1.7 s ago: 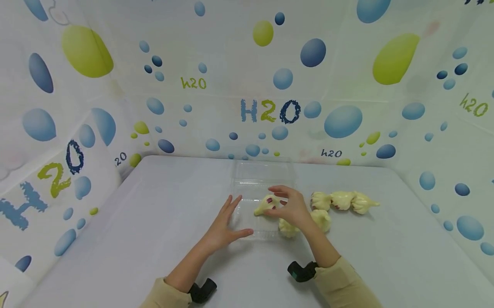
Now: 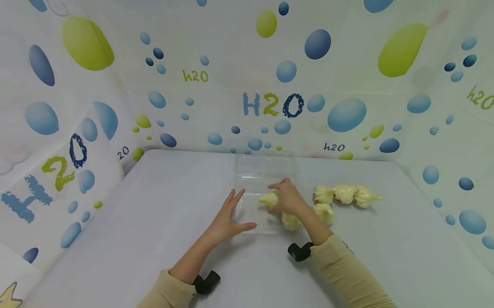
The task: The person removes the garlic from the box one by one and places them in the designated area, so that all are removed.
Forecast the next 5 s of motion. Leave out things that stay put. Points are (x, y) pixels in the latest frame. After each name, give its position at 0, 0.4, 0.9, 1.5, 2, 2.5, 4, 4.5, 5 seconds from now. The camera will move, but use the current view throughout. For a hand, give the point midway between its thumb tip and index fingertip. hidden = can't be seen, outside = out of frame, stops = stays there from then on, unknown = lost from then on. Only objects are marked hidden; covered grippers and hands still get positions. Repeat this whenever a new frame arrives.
cream garlic bulb: (272, 200) (273, 200) (277, 195) (281, 193) (287, 190) (294, 189) (328, 188) (341, 190) (349, 195)
right hand: (262, 200) (264, 202) (266, 196) (271, 193) (277, 189) (285, 186) (321, 187) (333, 188) (343, 192)

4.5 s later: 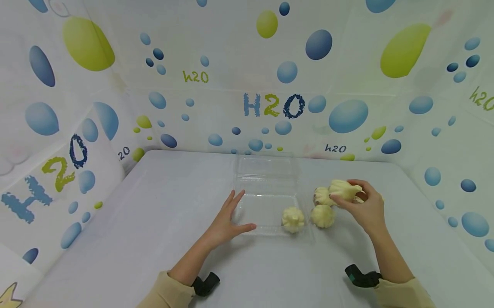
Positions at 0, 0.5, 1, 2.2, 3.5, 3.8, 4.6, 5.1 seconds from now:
cream garlic bulb: (342, 192) (350, 196) (347, 200) (346, 214) stops
right hand: (334, 189) (344, 194) (342, 200) (338, 209) (344, 192) (342, 191) (325, 194) (310, 196)

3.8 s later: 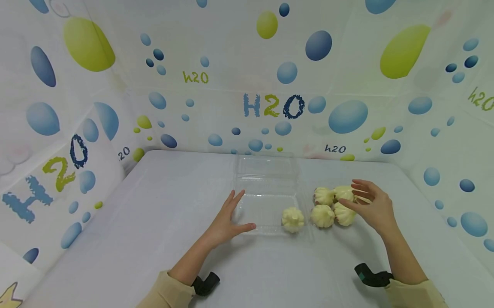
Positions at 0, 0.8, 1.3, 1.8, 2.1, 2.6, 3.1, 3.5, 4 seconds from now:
right hand: (341, 191) (324, 194) (310, 196) (295, 200) (290, 204) (282, 209) (276, 211) stops

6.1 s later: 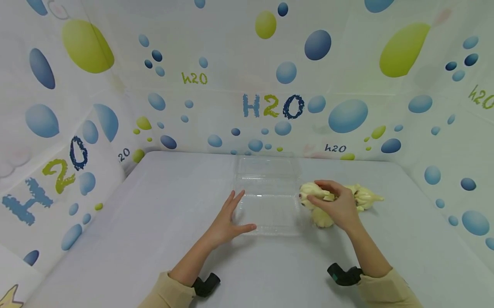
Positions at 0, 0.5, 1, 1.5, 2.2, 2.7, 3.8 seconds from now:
cream garlic bulb: (311, 195) (327, 193) (342, 195) (355, 195) (375, 200) (379, 204) (367, 213)
right hand: (306, 190) (323, 187) (340, 191) (355, 191) (375, 194) (379, 199) (363, 207)

